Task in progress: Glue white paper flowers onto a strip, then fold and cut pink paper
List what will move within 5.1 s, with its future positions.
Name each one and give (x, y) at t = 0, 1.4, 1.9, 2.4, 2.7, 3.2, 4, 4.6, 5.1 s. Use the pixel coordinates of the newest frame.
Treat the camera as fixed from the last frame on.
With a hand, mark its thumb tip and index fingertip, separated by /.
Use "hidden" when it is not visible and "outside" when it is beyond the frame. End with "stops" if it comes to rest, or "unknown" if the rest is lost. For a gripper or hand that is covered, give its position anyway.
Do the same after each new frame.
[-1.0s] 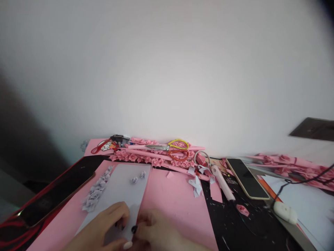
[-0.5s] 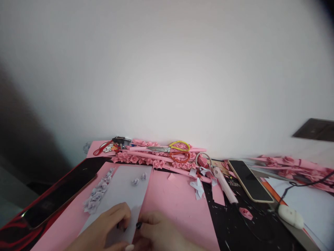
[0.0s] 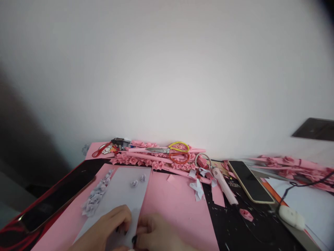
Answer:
pink paper sheet: (176, 211) (178, 209) (184, 216) (190, 223) (187, 216) (184, 212) (182, 215) (177, 213) (176, 213)
crumpled white paper scrap: (197, 188) (197, 188) (197, 188) (197, 188) (204, 201) (225, 161) (215, 160) stops
right hand: (139, 250)/(121, 243) (150, 220)/(152, 227) unknown

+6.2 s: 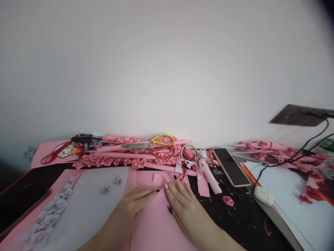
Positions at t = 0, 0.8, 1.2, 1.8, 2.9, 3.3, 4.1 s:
pink paper sheet: (160, 223) (163, 229) (164, 236) (165, 237) (161, 215) (160, 217) (162, 232)
left hand: (145, 202)/(160, 192) (149, 197)/(155, 182) (156, 216)/(168, 195) (154, 219)/(170, 199) (140, 182)/(145, 173) (142, 182)/(147, 174) (159, 215)/(159, 207)
right hand: (177, 204)/(164, 188) (176, 204)/(167, 187) (173, 215)/(171, 215) (172, 202)/(170, 221) (179, 202)/(177, 179) (183, 199)/(175, 197) (171, 215)/(164, 209)

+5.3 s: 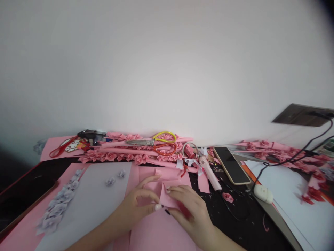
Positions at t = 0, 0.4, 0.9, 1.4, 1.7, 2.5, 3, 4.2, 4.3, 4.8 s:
left hand: (159, 204)/(159, 206) (158, 201)/(160, 202) (153, 194)/(157, 194) (154, 198)/(156, 200) (158, 203)/(159, 201) (159, 205)/(159, 203) (161, 201)/(162, 205) (155, 195)/(161, 198) (154, 194)/(161, 197) (158, 197)/(160, 201)
right hand: (171, 207)/(168, 194) (172, 207)/(168, 192) (181, 191)/(177, 184) (184, 189)/(181, 181) (169, 207)/(166, 205) (178, 196)/(178, 209) (169, 203)/(177, 217) (172, 193)/(178, 210) (174, 190)/(178, 208) (169, 196)/(174, 210)

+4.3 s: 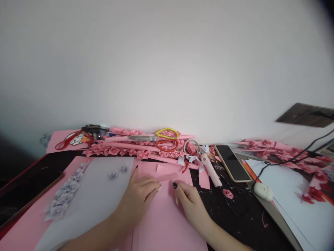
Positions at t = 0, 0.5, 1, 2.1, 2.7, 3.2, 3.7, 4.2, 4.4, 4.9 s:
pink paper sheet: (165, 218) (165, 219) (165, 218) (166, 217) (166, 214) (166, 212) (163, 209) (163, 207) (160, 206) (166, 213)
left hand: (157, 187)/(163, 190) (160, 190)/(161, 195) (158, 185)/(160, 195) (156, 186)/(161, 187) (155, 185)/(160, 179) (152, 185)/(156, 168) (147, 183)/(152, 164) (148, 183)/(151, 165) (148, 183)/(152, 165) (152, 185)/(159, 177)
right hand: (175, 185)/(179, 202) (171, 190)/(175, 204) (176, 185)/(170, 196) (173, 191)/(174, 198) (177, 187)/(181, 200) (182, 185)/(180, 185) (174, 199)/(177, 177) (179, 199)/(182, 179) (172, 213)/(167, 186) (191, 187)/(181, 176)

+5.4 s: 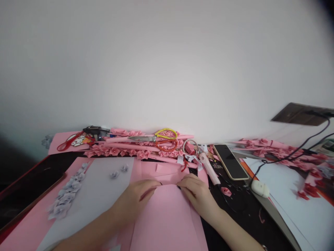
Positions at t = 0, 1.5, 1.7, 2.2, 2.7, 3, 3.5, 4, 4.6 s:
left hand: (155, 190)/(164, 186) (150, 206)/(165, 194) (148, 208)/(166, 194) (140, 210)/(157, 193) (148, 201)/(156, 195) (151, 191)/(154, 195) (153, 194)/(155, 197) (153, 198)/(156, 199) (154, 192)/(161, 195)
right hand: (183, 186)/(176, 187) (178, 201)/(167, 189) (177, 202)/(167, 189) (182, 199)/(175, 189) (184, 191)/(181, 190) (181, 192)/(180, 193) (182, 195)/(180, 197) (181, 199)/(179, 200) (178, 190)/(172, 192)

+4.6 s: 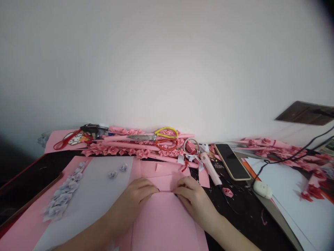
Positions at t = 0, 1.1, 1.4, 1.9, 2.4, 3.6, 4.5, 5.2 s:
left hand: (154, 193)/(161, 196) (152, 215)/(156, 196) (143, 199)/(150, 205) (146, 192)/(150, 195) (146, 187)/(149, 192) (145, 197)/(152, 201) (148, 190)/(154, 195) (143, 198)/(146, 201)
right hand: (178, 191)/(172, 193) (179, 206)/(176, 190) (185, 191)/(180, 193) (186, 193)/(181, 194) (183, 187)/(176, 189) (185, 189)/(181, 194) (187, 186)/(179, 191) (188, 191)/(183, 192)

